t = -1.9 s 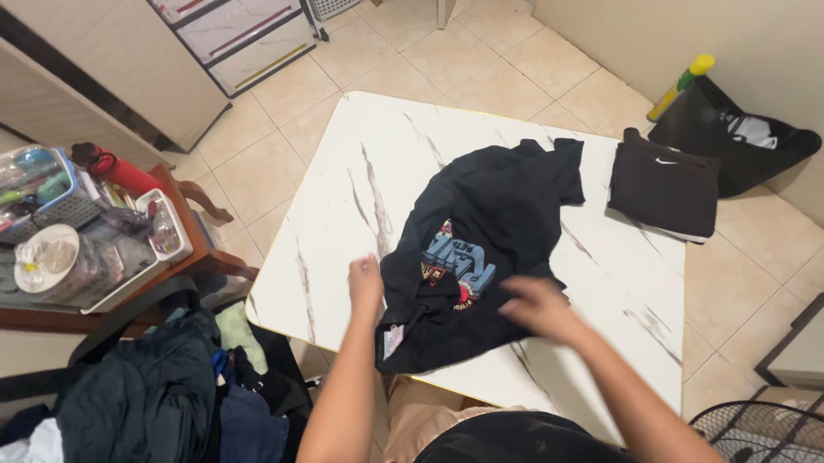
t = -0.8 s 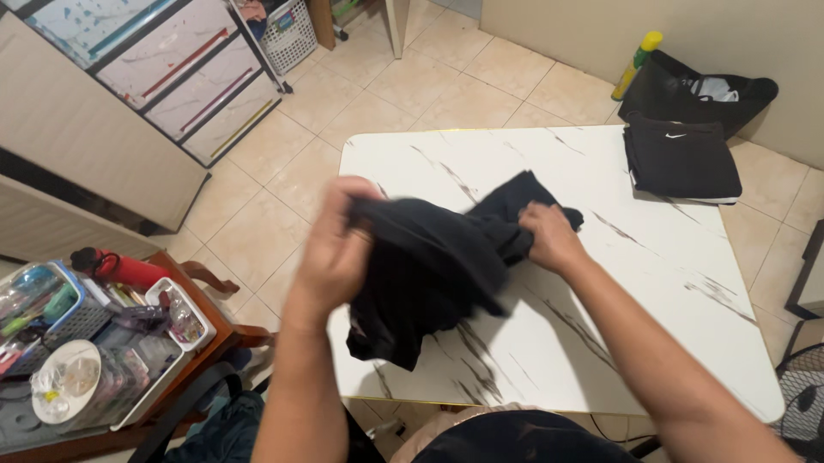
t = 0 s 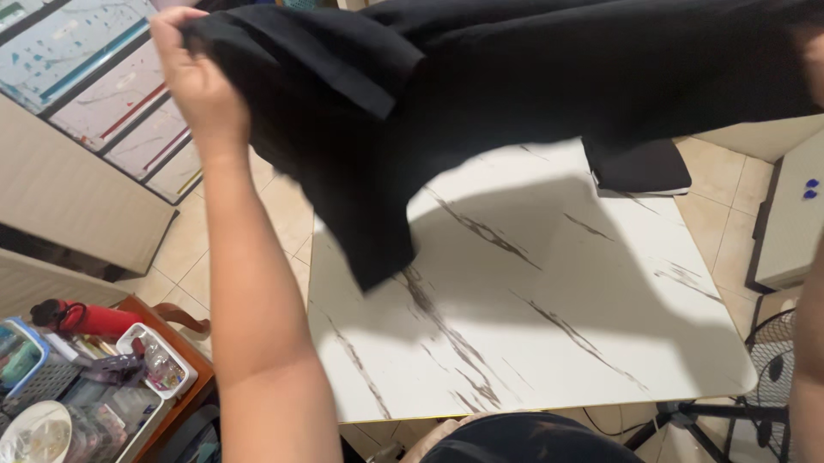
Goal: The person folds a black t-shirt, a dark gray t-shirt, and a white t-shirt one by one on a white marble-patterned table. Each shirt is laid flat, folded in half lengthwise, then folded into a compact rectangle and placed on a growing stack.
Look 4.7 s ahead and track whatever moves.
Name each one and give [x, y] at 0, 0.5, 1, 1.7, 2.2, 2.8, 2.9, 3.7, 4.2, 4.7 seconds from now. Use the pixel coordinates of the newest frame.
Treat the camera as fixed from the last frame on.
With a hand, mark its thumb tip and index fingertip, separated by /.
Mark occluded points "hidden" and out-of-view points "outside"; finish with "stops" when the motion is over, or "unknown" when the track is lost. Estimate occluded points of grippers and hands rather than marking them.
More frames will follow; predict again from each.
black t-shirt with Raceway print: [451, 90] [491, 232] [494, 308] [491, 315] [496, 310] [502, 312] [504, 310] [507, 117] [504, 237] [506, 242]
left hand: [210, 54]/[209, 37] [351, 297]/[354, 292] [337, 301]/[332, 301] [324, 259]/[308, 264] [309, 245]/[316, 248] [312, 265]/[312, 274] [300, 242]/[305, 247] [254, 106]/[258, 104] [325, 292]/[316, 298] [317, 280]/[310, 293]

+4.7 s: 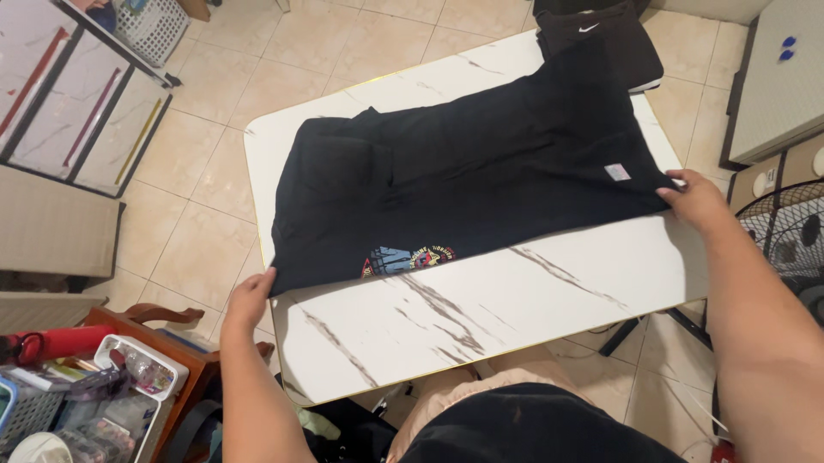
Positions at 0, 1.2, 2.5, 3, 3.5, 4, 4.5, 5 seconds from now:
black t-shirt with Raceway print: [466, 183] [471, 199] [478, 191] [479, 192] [463, 202] [466, 202] [471, 196] [493, 208]
left hand: [272, 271]/[269, 284] [301, 277]/[286, 280] [325, 190]/[313, 179] [330, 180]/[323, 178] [321, 285]/[330, 278] [326, 293]/[335, 291] [332, 216]/[333, 206] [329, 167]/[308, 155]
right hand: [662, 190]/[674, 171] [632, 151]/[642, 148] [421, 181]/[422, 175] [400, 177]/[402, 173] [418, 254]/[408, 250] [427, 260]/[414, 252] [564, 175]/[581, 147] [592, 88]/[588, 71]

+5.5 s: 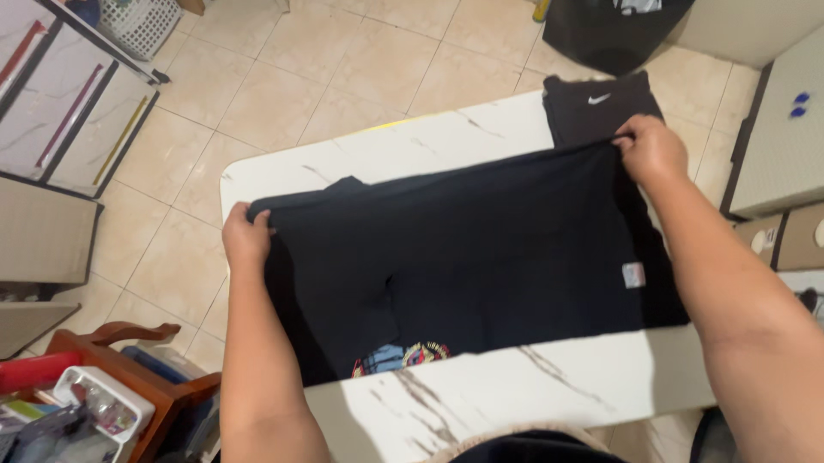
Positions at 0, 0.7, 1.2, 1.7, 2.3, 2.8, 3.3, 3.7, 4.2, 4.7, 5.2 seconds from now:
black t-shirt with Raceway print: [463, 264] [462, 308] [468, 315] [467, 324] [459, 327] [467, 323] [463, 322] [460, 328] [466, 324] [472, 313] [468, 312]
left hand: [266, 214]/[255, 214] [286, 359]/[272, 348] [274, 371]/[256, 362] [261, 359]/[248, 364] [292, 337]/[282, 342] [262, 296]/[252, 306] [269, 319]/[260, 330] [288, 346]/[275, 340] [294, 347]/[265, 330] [417, 331]/[404, 302] [444, 278]/[437, 273]
right hand: [620, 141]/[621, 138] [644, 302]/[640, 295] [668, 316]/[673, 297] [641, 287]/[651, 285] [368, 332]/[354, 307] [377, 366]/[357, 339] [377, 357]/[361, 335] [366, 349]/[351, 319] [389, 349]/[388, 311] [549, 328]/[547, 306] [638, 234]/[643, 218]

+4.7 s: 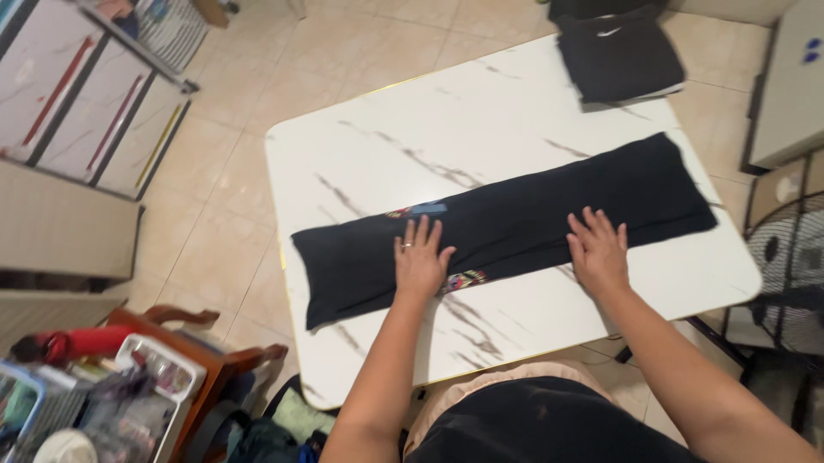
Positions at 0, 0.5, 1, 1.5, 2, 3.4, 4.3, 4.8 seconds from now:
black t-shirt with Raceway print: [502, 229] [497, 233] [505, 225] [502, 222] [557, 200] [413, 252] stops
left hand: [452, 247]/[438, 222] [474, 201]/[467, 197] [473, 189]/[468, 186] [571, 221]/[543, 189] [388, 235]/[395, 221] [331, 268]/[320, 251] [371, 255]/[344, 234] [366, 257]/[342, 233]
right hand: [575, 238]/[572, 218] [654, 149]/[658, 134] [647, 137]/[656, 134] [668, 169]/[672, 183] [719, 110]/[695, 98] [495, 254]/[506, 219] [458, 198]/[469, 194] [484, 207]/[491, 188]

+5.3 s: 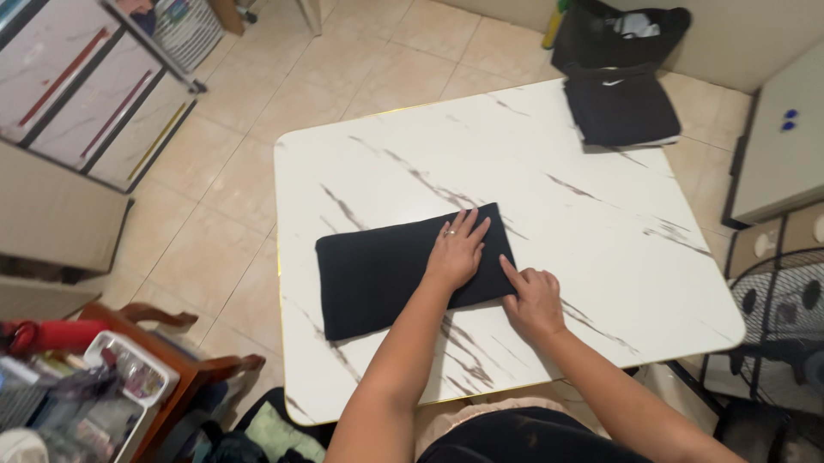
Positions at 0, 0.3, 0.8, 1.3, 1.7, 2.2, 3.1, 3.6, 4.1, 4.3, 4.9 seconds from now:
black t-shirt with Raceway print: [412, 270] [412, 269] [414, 268] [412, 269] [416, 268] [414, 266] [421, 265] [427, 260] [437, 255] [413, 264] [418, 270]
right hand: [511, 295]/[504, 257] [513, 292]/[495, 262] [514, 293]/[504, 262] [516, 298]/[496, 270] [519, 285]/[518, 261] [507, 286]/[507, 259] [534, 279]/[531, 264] [498, 245]/[488, 227] [467, 243]/[468, 205] [398, 279]/[409, 232] [440, 262]/[458, 230]

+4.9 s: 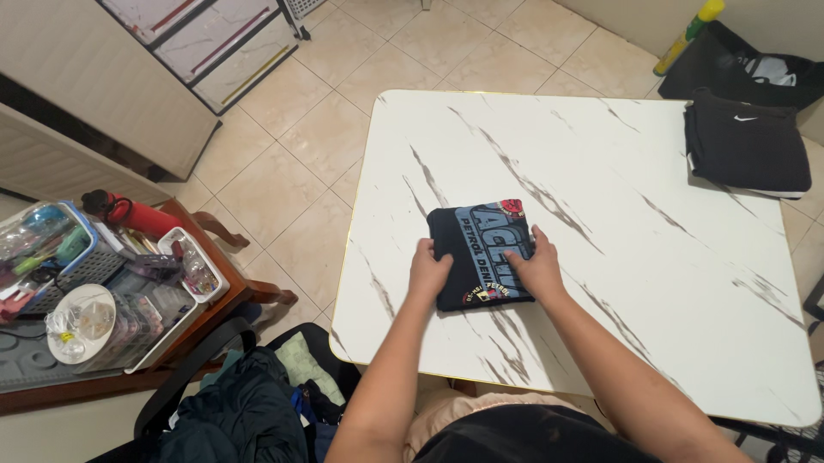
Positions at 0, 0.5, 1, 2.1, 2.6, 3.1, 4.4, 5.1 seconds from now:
black t-shirt with Raceway print: [482, 255] [485, 249] [603, 179] [603, 219] [610, 223] [610, 226] hidden hidden
stack of folded dark gray Nike and white t-shirts: [747, 147] [747, 147] [747, 147] [747, 147] [754, 146] [754, 147] [632, 216] [628, 218]
left hand: [449, 254]/[436, 241] [455, 260]/[444, 228] [497, 257]/[485, 223] [566, 248]/[548, 235] [570, 243]/[551, 252] [568, 241]/[558, 254] [598, 215]/[584, 201] [585, 225]/[576, 243]
right hand: [507, 252]/[533, 227] [510, 238]/[505, 239] [582, 239]/[582, 201] [647, 251]/[649, 247] [797, 183]/[806, 190] [786, 164]/[783, 166] [676, 242]/[678, 231] [668, 236]/[655, 253]

